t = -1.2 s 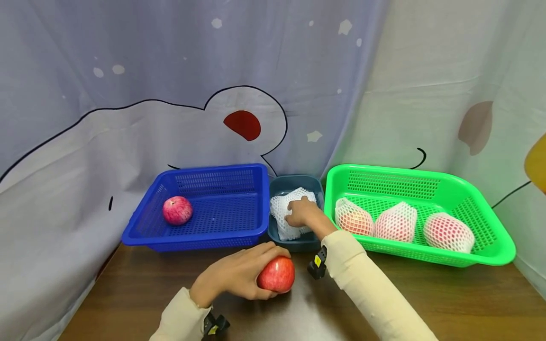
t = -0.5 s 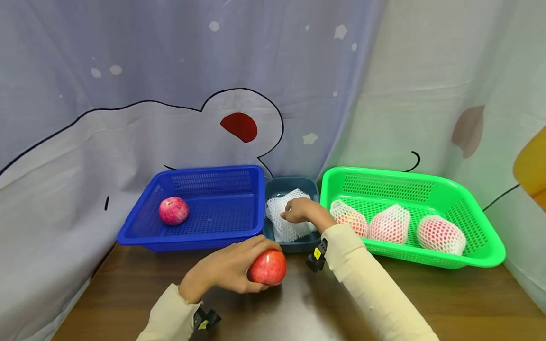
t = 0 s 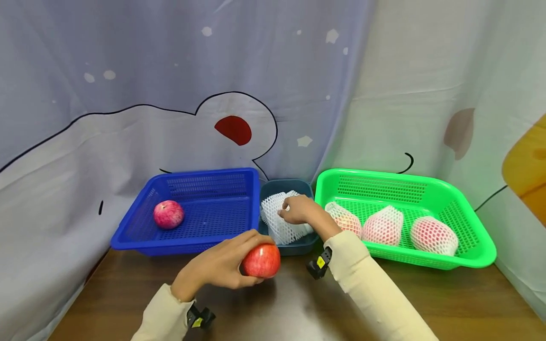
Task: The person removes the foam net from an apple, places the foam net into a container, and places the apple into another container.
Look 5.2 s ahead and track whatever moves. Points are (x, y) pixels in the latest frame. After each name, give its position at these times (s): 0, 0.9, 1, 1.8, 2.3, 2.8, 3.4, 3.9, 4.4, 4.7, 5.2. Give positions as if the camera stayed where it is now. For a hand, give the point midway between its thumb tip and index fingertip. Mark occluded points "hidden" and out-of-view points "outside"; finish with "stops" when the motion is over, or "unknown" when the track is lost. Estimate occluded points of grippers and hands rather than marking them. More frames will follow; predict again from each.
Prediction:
red apple: (261, 260) (253, 247) (253, 245) (251, 234) (248, 229) (244, 221) (233, 206) (236, 199) (234, 202) (233, 202) (237, 200)
left hand: (269, 261) (261, 248) (260, 247) (257, 235) (254, 229) (250, 222) (239, 206) (242, 199) (242, 201) (243, 201) (247, 200)
right hand: (281, 211) (285, 213) (285, 214) (283, 227) (283, 237) (284, 241) (282, 245) (280, 245) (284, 245) (288, 244) (290, 248)

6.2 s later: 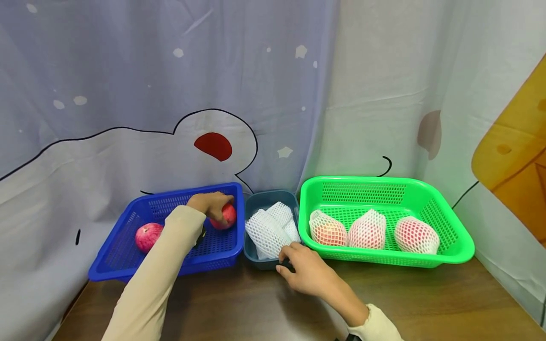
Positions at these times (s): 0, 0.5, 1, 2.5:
left hand: (231, 214) (231, 211) (231, 204) (240, 201)
right hand: (280, 264) (277, 262) (274, 256) (285, 232)

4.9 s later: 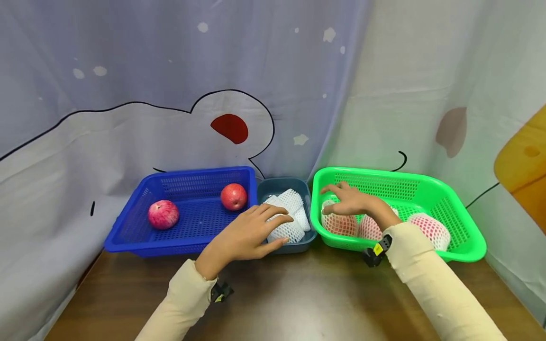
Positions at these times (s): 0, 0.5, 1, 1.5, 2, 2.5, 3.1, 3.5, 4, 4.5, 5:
red-orange apple: (340, 224) (340, 224) (340, 224) (340, 224) (340, 224) (345, 225) (346, 225) (347, 221) (344, 216) (340, 211) (335, 210)
white foam net: (338, 221) (338, 221) (338, 221) (338, 221) (338, 221) (342, 223) (343, 222) (345, 219) (342, 213) (339, 208) (334, 207)
left hand: (289, 229) (294, 237) (297, 248) (301, 257) (301, 259) (300, 260) (301, 259) (301, 259) (298, 255) (294, 249) (291, 246)
right hand: (320, 202) (321, 205) (320, 206) (322, 211) (324, 214) (326, 218) (328, 215) (330, 207) (326, 203) (327, 201) (325, 197)

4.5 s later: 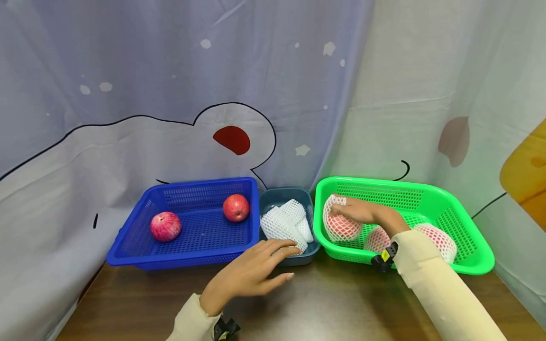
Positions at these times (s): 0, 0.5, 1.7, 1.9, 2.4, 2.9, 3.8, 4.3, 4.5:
red-orange apple: (343, 222) (338, 220) (314, 248) (313, 255) (309, 266) (308, 270) (308, 269) (307, 272) (304, 274)
white foam net: (342, 219) (337, 217) (314, 244) (313, 251) (310, 262) (309, 266) (310, 266) (309, 268) (306, 270)
left hand: (297, 261) (293, 258) (291, 252) (291, 254) (288, 262) (287, 268) (285, 269) stops
right hand: (329, 211) (327, 206) (309, 222) (309, 228) (308, 239) (311, 241) (318, 243) (319, 246) (316, 249)

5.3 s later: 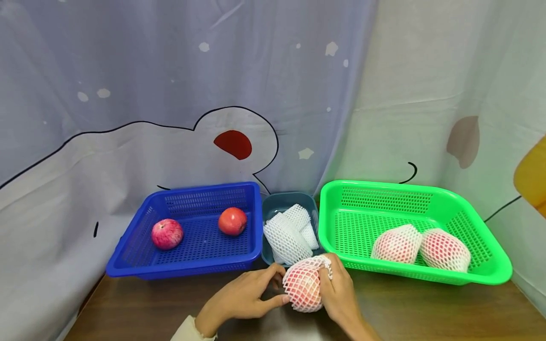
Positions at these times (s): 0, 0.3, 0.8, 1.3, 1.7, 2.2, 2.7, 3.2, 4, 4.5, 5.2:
red-orange apple: (304, 287) (297, 293) (295, 299) (296, 301) (295, 302) (293, 304) (290, 305) (289, 305) (286, 306) (284, 308) (282, 309)
white foam net: (306, 283) (300, 289) (297, 298) (299, 299) (300, 301) stops
left hand: (288, 285) (283, 290) (280, 293) (281, 292) (282, 290) (282, 291) (284, 293) (284, 295) (286, 298) (286, 301) (286, 303)
right hand: (318, 261) (309, 266) (298, 283) (302, 293) (306, 297) (305, 299) (309, 295) (313, 293) (312, 294) (314, 294) (318, 291)

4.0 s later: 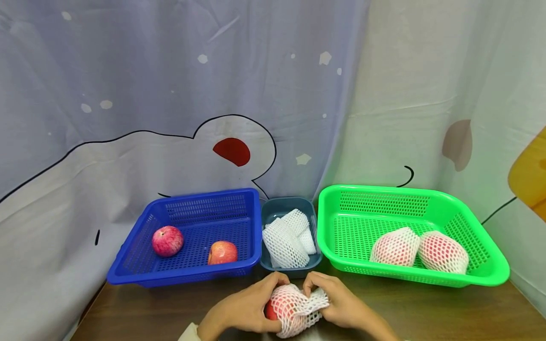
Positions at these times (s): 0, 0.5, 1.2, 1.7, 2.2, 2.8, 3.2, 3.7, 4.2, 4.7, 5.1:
red-orange apple: (286, 311) (284, 312) (282, 314) (280, 314) (279, 311) (277, 312) (277, 313) (277, 311) (276, 310) (275, 312) (272, 311)
white foam net: (298, 309) (298, 310) (300, 309) (302, 307) (300, 302) (301, 295) (303, 286) (307, 271) (303, 252) (297, 246) (296, 240)
left hand: (286, 302) (286, 305) (286, 308) (286, 310) (286, 309) (287, 307) (287, 305) (283, 309) (282, 311) (280, 314) (276, 314)
right hand: (312, 298) (313, 298) (318, 295) (313, 292) (308, 280) (307, 272) (309, 264) (316, 246) (308, 230) (300, 224) (298, 217)

